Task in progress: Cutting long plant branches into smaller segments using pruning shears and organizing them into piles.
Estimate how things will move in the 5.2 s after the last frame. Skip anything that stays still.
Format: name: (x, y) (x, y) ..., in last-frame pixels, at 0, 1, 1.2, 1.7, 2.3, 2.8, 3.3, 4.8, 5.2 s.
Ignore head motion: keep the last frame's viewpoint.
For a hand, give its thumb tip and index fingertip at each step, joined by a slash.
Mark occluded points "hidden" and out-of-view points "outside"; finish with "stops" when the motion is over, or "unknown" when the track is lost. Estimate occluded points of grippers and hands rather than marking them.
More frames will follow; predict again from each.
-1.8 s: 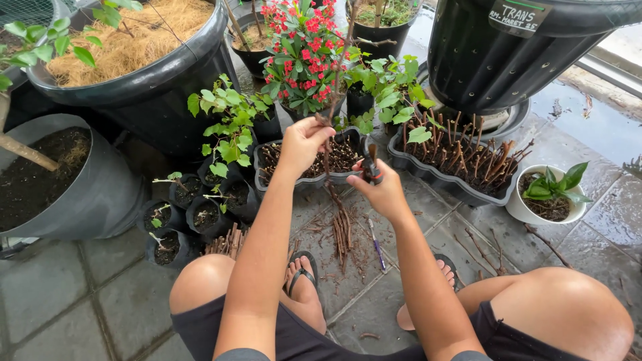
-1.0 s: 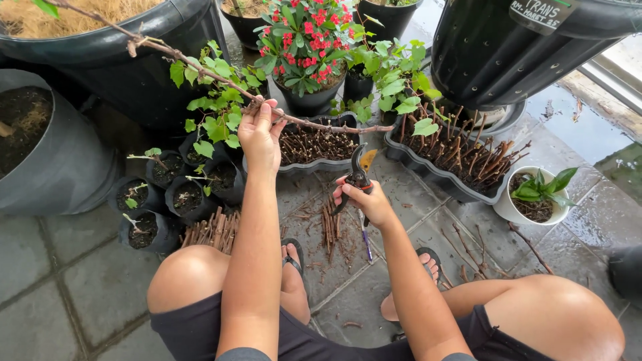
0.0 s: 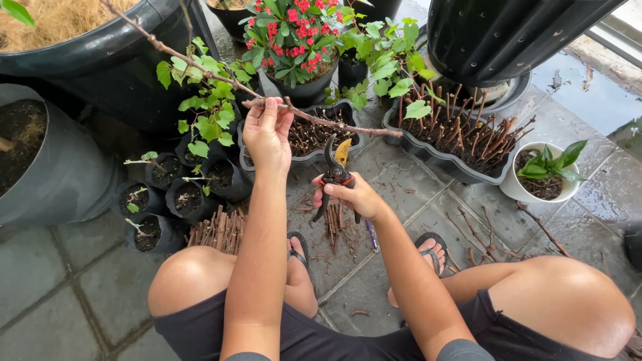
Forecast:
long brown vine branch: (241, 87) (244, 93) (247, 92) (259, 91) (268, 99) (269, 98) (264, 94) (256, 89) (257, 88)
black and red pruning shears: (337, 175) (342, 175) (344, 176) (351, 173) (354, 171) (354, 173) (356, 176) (347, 179) (348, 177)
left hand: (269, 100)/(265, 101) (268, 108)/(267, 102) (273, 107)/(272, 100) (282, 107)/(281, 99) (290, 113)/(291, 104) (293, 113)/(294, 105) (296, 114)/(294, 104) (283, 104)/(277, 103) (284, 104)/(279, 101)
right hand: (321, 187)/(314, 182) (323, 186)/(325, 189) (326, 188)/(330, 193) (331, 184)/(332, 185) (332, 180)/(336, 191) (333, 181)/(341, 188) (333, 181)/(341, 189) (326, 192)/(332, 201) (329, 187)/(334, 198)

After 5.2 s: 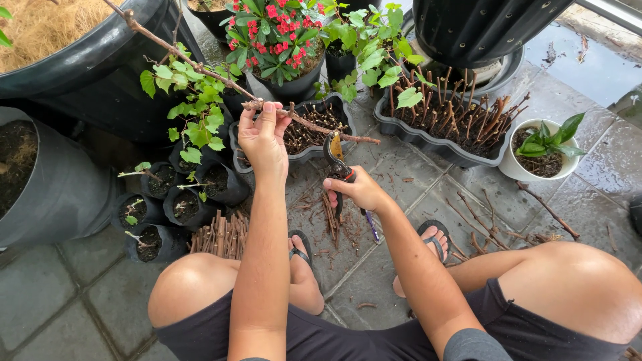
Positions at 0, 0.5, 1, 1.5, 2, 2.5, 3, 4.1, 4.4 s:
long brown vine branch: (239, 89) (237, 90) (229, 98) (231, 97) (233, 95) (232, 98) (228, 114) (252, 122) (256, 122)
black and red pruning shears: (340, 171) (340, 170) (340, 167) (345, 161) (349, 158) (330, 174) (335, 168) (346, 159) (347, 161)
left hand: (268, 103)/(263, 101) (262, 105)/(256, 101) (259, 108)/(254, 100) (267, 108)/(262, 95) (267, 107)/(260, 93) (268, 106)/(258, 98) (278, 106)/(259, 97) (300, 116)/(278, 90) (297, 116)/(275, 90)
right hand: (322, 184)/(328, 195) (324, 183)/(333, 193) (324, 175)/(323, 187) (334, 164)/(327, 180) (338, 156)/(335, 178) (316, 188)/(318, 198) (321, 180)/(319, 191) (331, 166)/(329, 180) (332, 163)/(332, 181)

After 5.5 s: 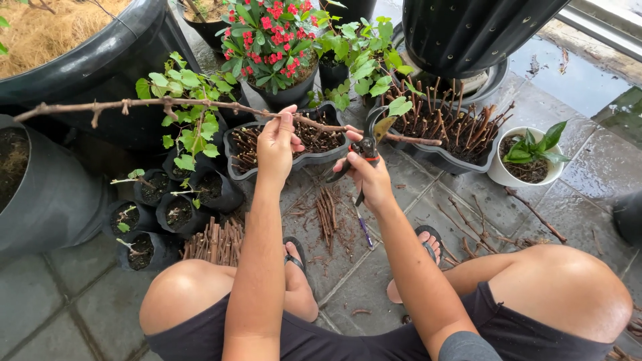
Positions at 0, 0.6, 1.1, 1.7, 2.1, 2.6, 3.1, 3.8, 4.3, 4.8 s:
long brown vine branch: (251, 110) (249, 119) (246, 123) (251, 121) (249, 121) (256, 114) (255, 121) stops
black and red pruning shears: (365, 152) (342, 164) (326, 170) (331, 168) (333, 171) (389, 144) (405, 139) (327, 167) stops
left hand: (289, 113)/(293, 107) (283, 115)/(288, 120) (287, 116)/(292, 126) (292, 116)/(297, 125) (290, 117)/(294, 126) (296, 116)/(307, 117) (280, 114)/(289, 113) stops
right hand: (350, 153)/(347, 133) (333, 168)/(318, 161) (320, 175)/(304, 178) (319, 170)/(312, 182) (310, 177)/(318, 194) (370, 144)/(367, 137) (388, 136)/(383, 128) (326, 171)/(302, 179) (333, 166)/(307, 176) (329, 165)/(309, 183)

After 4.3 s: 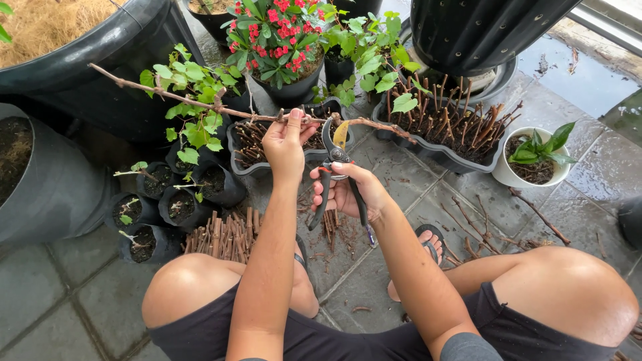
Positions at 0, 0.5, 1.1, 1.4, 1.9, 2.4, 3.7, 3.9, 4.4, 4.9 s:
long brown vine branch: (259, 117) (258, 117) (251, 108) (255, 108) (250, 110) (262, 98) (285, 99) (284, 103) (262, 110) (322, 135)
black and red pruning shears: (336, 162) (334, 162) (329, 173) (320, 181) (322, 176) (328, 173) (336, 170) (324, 179) (319, 184) (331, 177)
left hand: (295, 110)/(302, 114) (285, 110)/(297, 112) (286, 109)/(297, 111) (291, 107)/(301, 109) (286, 105)/(294, 111) (290, 109)/(294, 113) (318, 119)/(321, 116) (310, 111)/(312, 113) (281, 105)/(280, 117) (287, 108)/(289, 120)
right hand: (337, 164)/(311, 173) (333, 163)/(312, 180) (309, 180)/(314, 194) (296, 190)/(307, 204) (307, 186)/(298, 189) (316, 183)/(303, 188) (320, 173)/(320, 192) (305, 190)/(310, 203) (302, 194)/(304, 202) (317, 185)/(313, 195)

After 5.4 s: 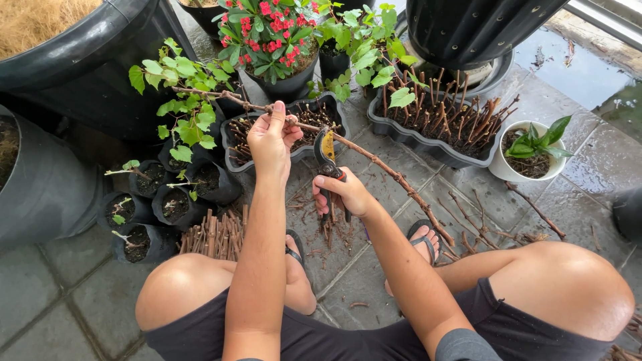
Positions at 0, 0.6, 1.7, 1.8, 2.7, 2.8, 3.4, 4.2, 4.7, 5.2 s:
long brown vine branch: (329, 134) (290, 118) (284, 93) (293, 97) (338, 115) (338, 115) (335, 111) (325, 111) (324, 107) (335, 104)
black and red pruning shears: (329, 171) (325, 175) (333, 166) (332, 166) (343, 160) (343, 160) (343, 156) (336, 171) (337, 168) (342, 163)
left hand: (278, 102)/(284, 116) (262, 99)/(266, 111) (284, 104)/(295, 89) (293, 109)/(303, 91) (323, 137)/(343, 133) (322, 138)/(342, 135) (323, 135)/(344, 128) (316, 125)/(334, 103) (316, 122)/(331, 103) (312, 129)/(328, 109)
right hand: (314, 178)/(314, 193) (307, 184)/(306, 190) (318, 180)/(311, 180) (318, 180)/(311, 181) (328, 172)/(324, 183) (328, 171)/(324, 181) (327, 168)/(328, 181) (326, 184)/(325, 195) (326, 181)/(325, 193) (327, 176)/(333, 188)

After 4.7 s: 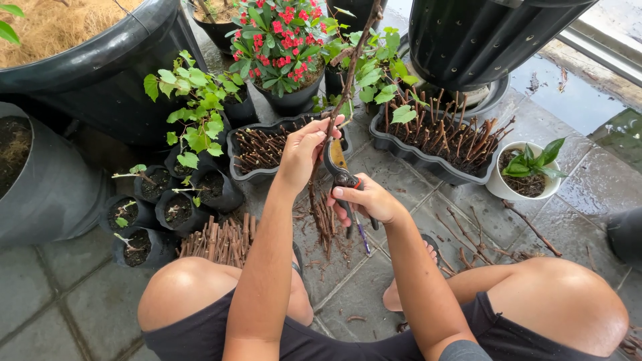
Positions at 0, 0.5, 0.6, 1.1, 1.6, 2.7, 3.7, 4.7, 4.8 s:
long brown vine branch: (332, 120) (343, 118) (346, 121) (352, 125) (352, 126) (347, 117) (357, 120) (335, 117) (339, 116)
black and red pruning shears: (343, 178) (348, 174) (350, 173) (352, 171) (351, 170) (358, 169) (360, 168) (352, 175) (353, 173)
left hand: (324, 134)/(339, 117) (320, 141)/(336, 122) (319, 143)/(337, 125) (320, 146)/(341, 132) (320, 146)/(340, 137) (329, 132)/(338, 120) (329, 135)/(341, 131) (323, 128)/(339, 128) (325, 129)/(341, 128)
right hand: (332, 191)/(330, 202) (333, 186)/(338, 198) (334, 184)/(339, 196) (335, 185)/(340, 196) (335, 182)/(340, 195) (341, 180)/(340, 188) (344, 180)/(342, 190) (338, 185)/(335, 193) (338, 185)/(335, 194)

